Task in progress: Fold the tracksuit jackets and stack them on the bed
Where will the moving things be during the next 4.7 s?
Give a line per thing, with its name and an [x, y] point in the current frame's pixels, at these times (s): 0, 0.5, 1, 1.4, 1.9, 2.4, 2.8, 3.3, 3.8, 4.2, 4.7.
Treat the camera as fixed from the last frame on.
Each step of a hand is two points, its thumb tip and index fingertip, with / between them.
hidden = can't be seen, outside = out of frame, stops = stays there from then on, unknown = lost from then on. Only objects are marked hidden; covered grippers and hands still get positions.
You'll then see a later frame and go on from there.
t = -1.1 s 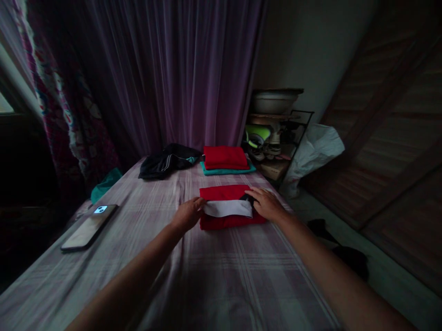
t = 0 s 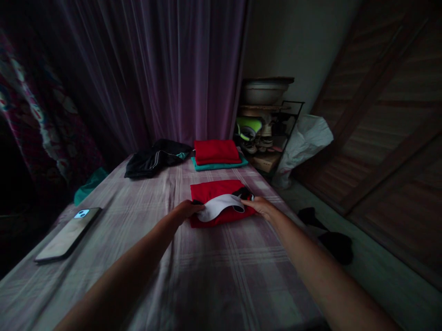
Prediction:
red tracksuit jacket with white and black panel: [221, 203] [219, 178] [214, 144] stops
navy tracksuit jacket with teal panels: [157, 158] [157, 158] [157, 158] [157, 158] [157, 158] [157, 158] [157, 157] [161, 168] [162, 185] [163, 192] [164, 191]
left hand: [206, 207]/[199, 210] [200, 183]/[196, 178] [202, 150]/[199, 142] [192, 170]/[191, 159] [164, 205]/[163, 198] [147, 185]/[143, 177] [137, 176]/[139, 177] [160, 198]/[164, 199] [175, 223]/[180, 224] [168, 223]/[173, 222] [128, 219]/[130, 215]
right hand: [238, 200]/[242, 203] [239, 178]/[242, 181] [227, 144]/[229, 138] [229, 161]/[232, 152] [234, 186]/[237, 181] [238, 191]/[240, 189] [239, 193]/[240, 191] [238, 190]/[236, 189] [211, 207]/[205, 201] [214, 216]/[208, 209] [172, 229]/[170, 225]

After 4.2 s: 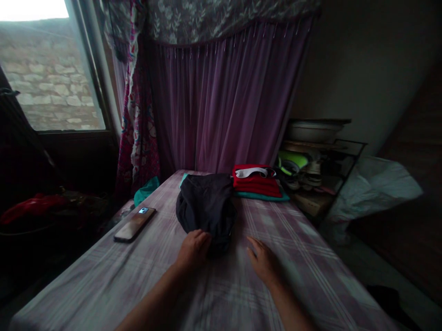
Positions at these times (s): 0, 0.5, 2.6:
navy tracksuit jacket with teal panels: [207, 208] [206, 207] [241, 218]
left hand: [208, 238]/[212, 239] [177, 223]/[178, 221] [185, 145]/[183, 145]
right hand: [250, 247]/[244, 238] [210, 246]/[208, 241] [299, 185]/[299, 187]

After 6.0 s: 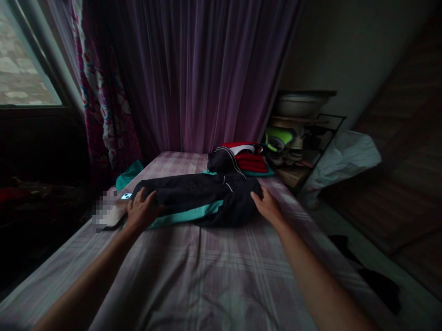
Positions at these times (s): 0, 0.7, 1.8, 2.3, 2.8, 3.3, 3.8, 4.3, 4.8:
navy tracksuit jacket with teal panels: [204, 197] [203, 206] [200, 221] [190, 215] [185, 223] [184, 202] [196, 212] stops
left hand: [159, 206]/[156, 193] [157, 219]/[162, 219] unknown
right hand: [253, 195]/[257, 191] [258, 198]/[256, 208] [265, 209]/[272, 213] [208, 168]/[204, 168] [216, 178]/[215, 180] [204, 158]/[201, 155] [229, 185]/[226, 181] [266, 229]/[259, 225] [263, 268]/[251, 264]

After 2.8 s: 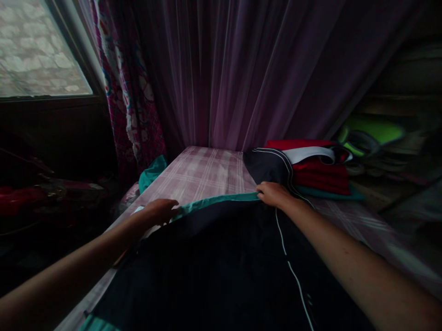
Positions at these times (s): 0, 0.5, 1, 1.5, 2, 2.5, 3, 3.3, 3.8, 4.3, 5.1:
navy tracksuit jacket with teal panels: [211, 262] [211, 232] [227, 248] [227, 248] [230, 261] [218, 253] [210, 236] [208, 239] [208, 224] [227, 238] [238, 227]
left hand: [178, 215]/[180, 209] [156, 157]/[152, 157] [190, 231]/[193, 216] [194, 293]/[199, 262] outside/[199, 283] outside/[196, 278] [184, 313]/[182, 292] [183, 317]/[182, 296] [179, 323]/[182, 293] [142, 316]/[159, 290] [143, 236]/[143, 229]
right hand: [258, 195]/[255, 196] [242, 164]/[238, 158] [283, 213]/[275, 203] outside/[358, 323] outside [381, 283]/[327, 263] [287, 325]/outside [275, 302]/[281, 300] [293, 244]/[296, 246] outside [316, 195]/[311, 191]

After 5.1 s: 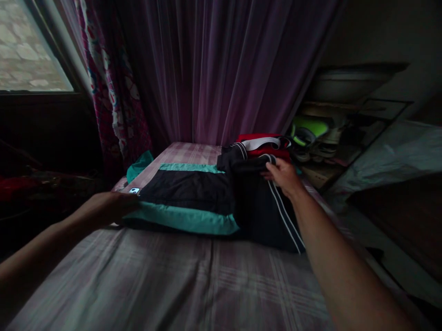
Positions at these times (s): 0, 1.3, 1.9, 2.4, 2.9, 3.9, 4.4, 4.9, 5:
left hand: [140, 203]/[139, 201] [135, 217]/[144, 212] [200, 222]/[200, 212] [197, 223]/[198, 215] [193, 215]/[189, 217] [165, 207]/[164, 205] [235, 171]/[240, 172] [224, 153]/[226, 158] [217, 152]/[219, 155]
right hand: [261, 166]/[260, 164] [289, 244]/[291, 248] [266, 207]/[270, 195] [251, 151]/[247, 145] [240, 203]/[237, 189] [259, 230]/[254, 222] stops

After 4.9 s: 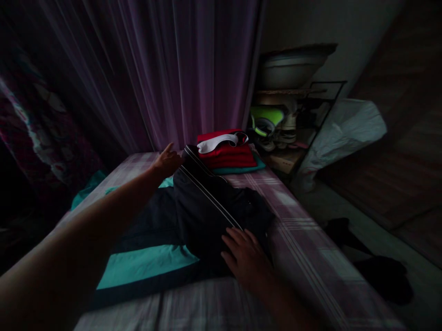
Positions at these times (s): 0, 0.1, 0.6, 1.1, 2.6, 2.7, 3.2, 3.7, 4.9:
navy tracksuit jacket with teal panels: [180, 226] [173, 224] [164, 238] [146, 252] [112, 297] stops
left hand: [178, 162]/[183, 166] [166, 164]/[173, 166] [71, 261]/[88, 254] [59, 283]/[92, 261] [132, 299]/[142, 260] [131, 298]/[142, 262] [128, 257]/[129, 239] [124, 259]/[125, 241] [121, 279]/[123, 255]
right hand: [223, 251]/[220, 238] [224, 250]/[220, 237] [233, 245]/[227, 243] [246, 249]/[240, 251] [270, 262]/[251, 255] [271, 265]/[251, 256] [178, 253]/[174, 236] [209, 246]/[206, 234] [267, 239]/[271, 231]

